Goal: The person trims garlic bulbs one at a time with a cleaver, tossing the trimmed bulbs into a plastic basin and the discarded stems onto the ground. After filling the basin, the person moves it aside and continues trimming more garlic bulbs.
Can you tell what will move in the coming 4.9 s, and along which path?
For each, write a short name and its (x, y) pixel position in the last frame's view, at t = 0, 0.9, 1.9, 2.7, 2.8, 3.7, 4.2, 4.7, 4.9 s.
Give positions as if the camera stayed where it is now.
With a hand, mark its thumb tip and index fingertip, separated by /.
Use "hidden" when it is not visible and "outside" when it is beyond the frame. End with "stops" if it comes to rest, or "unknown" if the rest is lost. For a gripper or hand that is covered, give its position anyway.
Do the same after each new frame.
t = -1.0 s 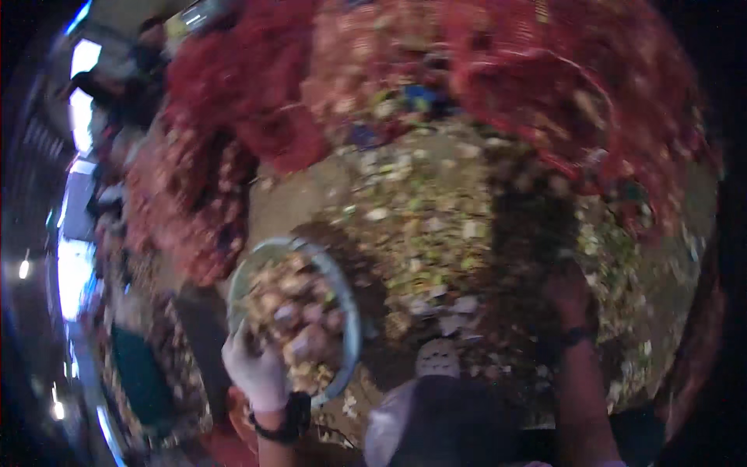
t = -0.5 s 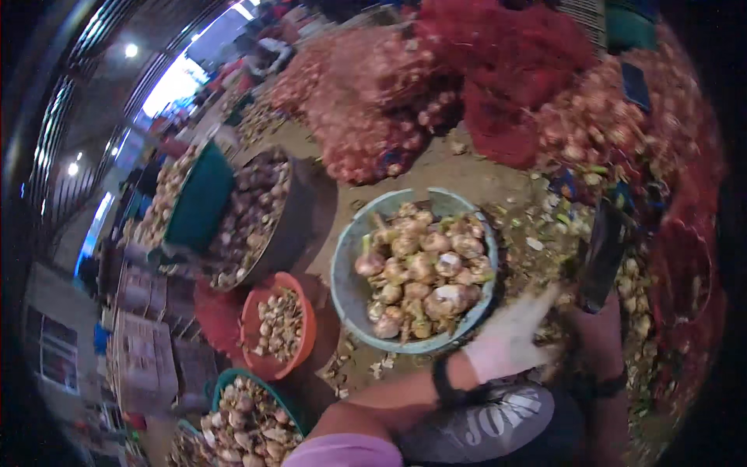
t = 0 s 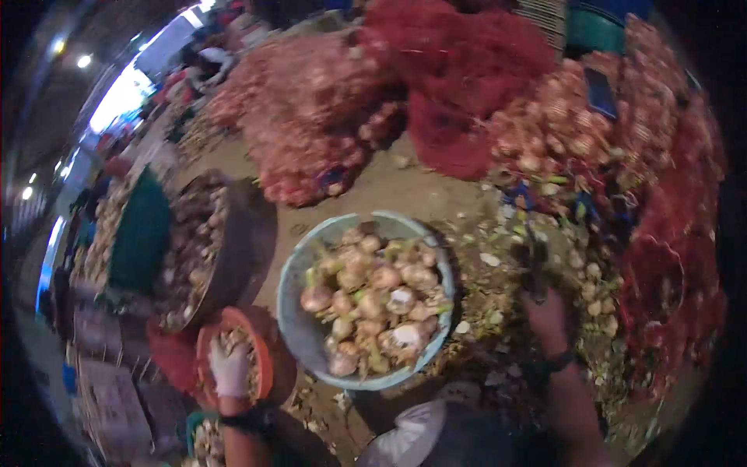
cleaver: (535, 259) (538, 220) (370, 220) (491, 309) (482, 327) (449, 347) (444, 354) (444, 356) (501, 314)
garlic bulb: hidden hidden hidden (352, 353) (365, 358) (421, 327) (419, 326) (328, 304) hidden
left hand: (220, 341)/(213, 322) (385, 159)/(387, 140) (279, 285)/(295, 275) (366, 370)/(365, 358) (370, 346)/(367, 338) (435, 356)/(431, 342) (429, 352)/(422, 344) (355, 321)/(351, 297) (449, 370)/(456, 359)
right hand: (521, 297)/(531, 289) (526, 247)/(527, 236) (370, 281)/(373, 268) (479, 340)/(486, 332) (478, 355)/(486, 349) (461, 365)/(471, 360) (454, 375)/(460, 365) (459, 377)/(465, 367) (492, 345)/(494, 341)

